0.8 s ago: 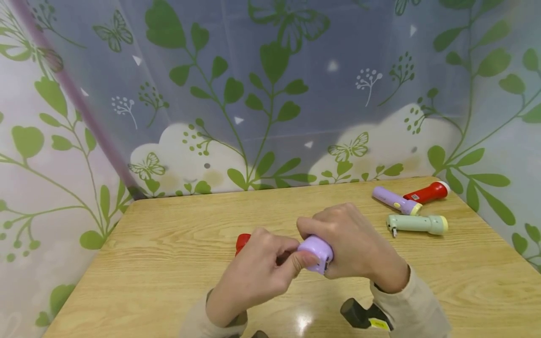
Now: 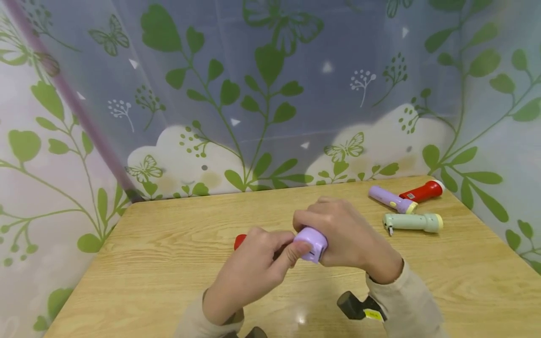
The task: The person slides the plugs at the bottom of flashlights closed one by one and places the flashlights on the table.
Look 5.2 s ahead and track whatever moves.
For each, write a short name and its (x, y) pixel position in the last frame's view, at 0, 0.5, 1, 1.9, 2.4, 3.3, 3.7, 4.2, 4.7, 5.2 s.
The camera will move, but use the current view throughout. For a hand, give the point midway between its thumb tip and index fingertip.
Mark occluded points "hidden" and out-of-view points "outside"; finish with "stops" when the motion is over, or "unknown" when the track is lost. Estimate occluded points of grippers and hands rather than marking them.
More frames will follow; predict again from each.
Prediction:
purple flashlight with yellow rim: (314, 240) (318, 226) (316, 220) (284, 262) (282, 266) stops
left hand: (297, 252) (302, 251) (301, 253) (245, 232) (243, 239) (245, 239) (251, 236) (274, 243) (279, 245) (278, 246)
right hand: (301, 235) (316, 229) (303, 229) (283, 266) (278, 267) (280, 244) (317, 225) (391, 214) (404, 220) (404, 223)

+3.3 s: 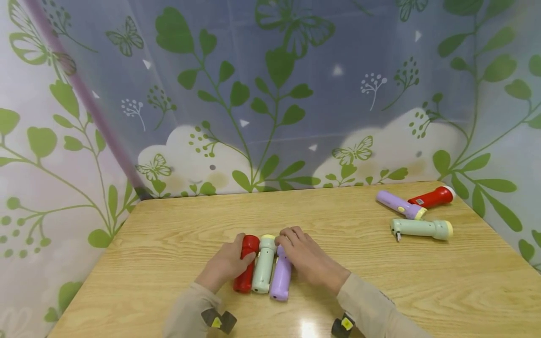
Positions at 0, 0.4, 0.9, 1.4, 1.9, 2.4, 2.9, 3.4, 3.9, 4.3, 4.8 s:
mint green flashlight: (421, 228) (421, 228) (420, 227) (419, 227) (419, 230) (412, 235) (407, 232) (421, 225) (426, 224) (407, 219) (378, 222)
left hand: (251, 240) (257, 236) (280, 244) (285, 247) stops
right hand: (285, 246) (324, 228) (399, 219) (412, 225) (412, 229) (400, 236) (389, 231) (401, 221) (407, 219) (389, 217) (362, 219)

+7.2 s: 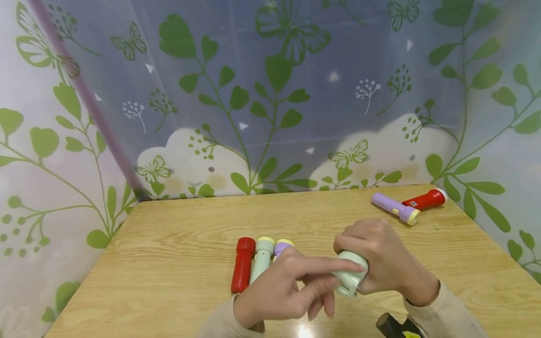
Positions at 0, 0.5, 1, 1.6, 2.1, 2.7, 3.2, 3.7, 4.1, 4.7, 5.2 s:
mint green flashlight: (353, 267) (351, 267) (336, 258) (306, 267) (300, 277) (297, 272) stops
left hand: (345, 272) (340, 264) (275, 227) (269, 244) (275, 244) (276, 245) (287, 245) unknown
right hand: (337, 257) (339, 255) (328, 251) (304, 261) (300, 264) (297, 252) (319, 238) (376, 209) (387, 207) (386, 212) (380, 205)

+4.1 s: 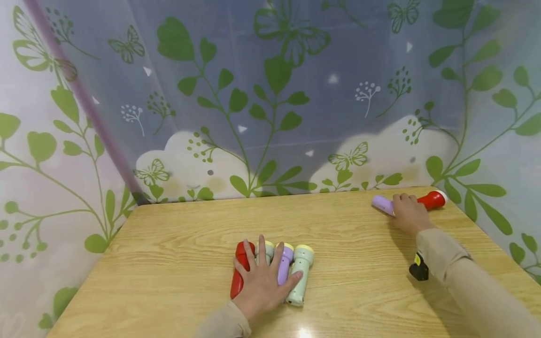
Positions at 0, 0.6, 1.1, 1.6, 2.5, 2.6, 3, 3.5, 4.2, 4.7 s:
purple flashlight with yellow rim: (396, 209) (393, 215) (393, 208) (390, 205) (371, 202) (370, 204) (373, 213) (369, 219) (358, 231) (350, 250)
right hand: (388, 209) (386, 214) (380, 207) (379, 202) (356, 199) (354, 201) (353, 209) (347, 218) (336, 226) (332, 238)

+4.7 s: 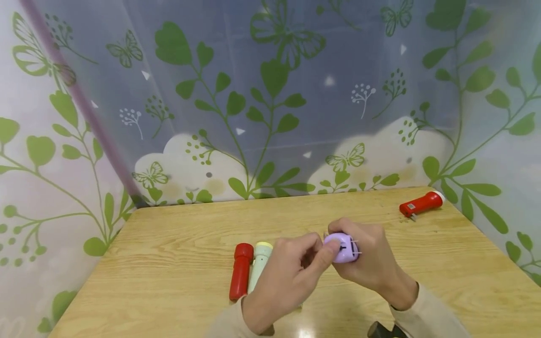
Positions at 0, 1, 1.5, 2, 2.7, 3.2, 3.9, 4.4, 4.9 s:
purple flashlight with yellow rim: (343, 248) (338, 253) (336, 252) (330, 262) (321, 283) (319, 280) (315, 274) stops
left hand: (325, 253) (319, 258) (316, 254) (283, 239) (277, 242) (277, 243) (278, 243) (288, 244) (291, 246)
right hand: (328, 238) (330, 243) (327, 242) (320, 258) (313, 285) (312, 283) (310, 272) (326, 276) (328, 281)

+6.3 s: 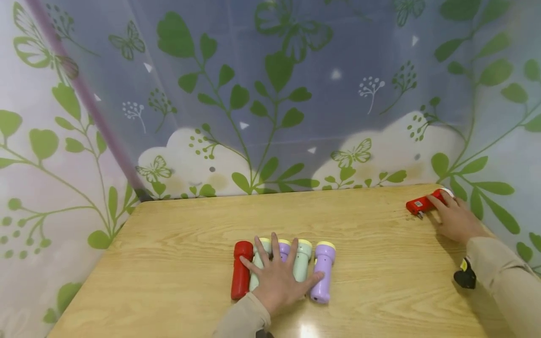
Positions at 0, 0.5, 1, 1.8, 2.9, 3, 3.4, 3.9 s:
red flashlight with white rim: (429, 202) (435, 208) (453, 220) (411, 213) (342, 222) (340, 223) (332, 238) (332, 278)
right hand: (423, 206) (413, 208) (428, 215) (395, 208) (339, 219) (338, 221) (330, 235) (334, 275)

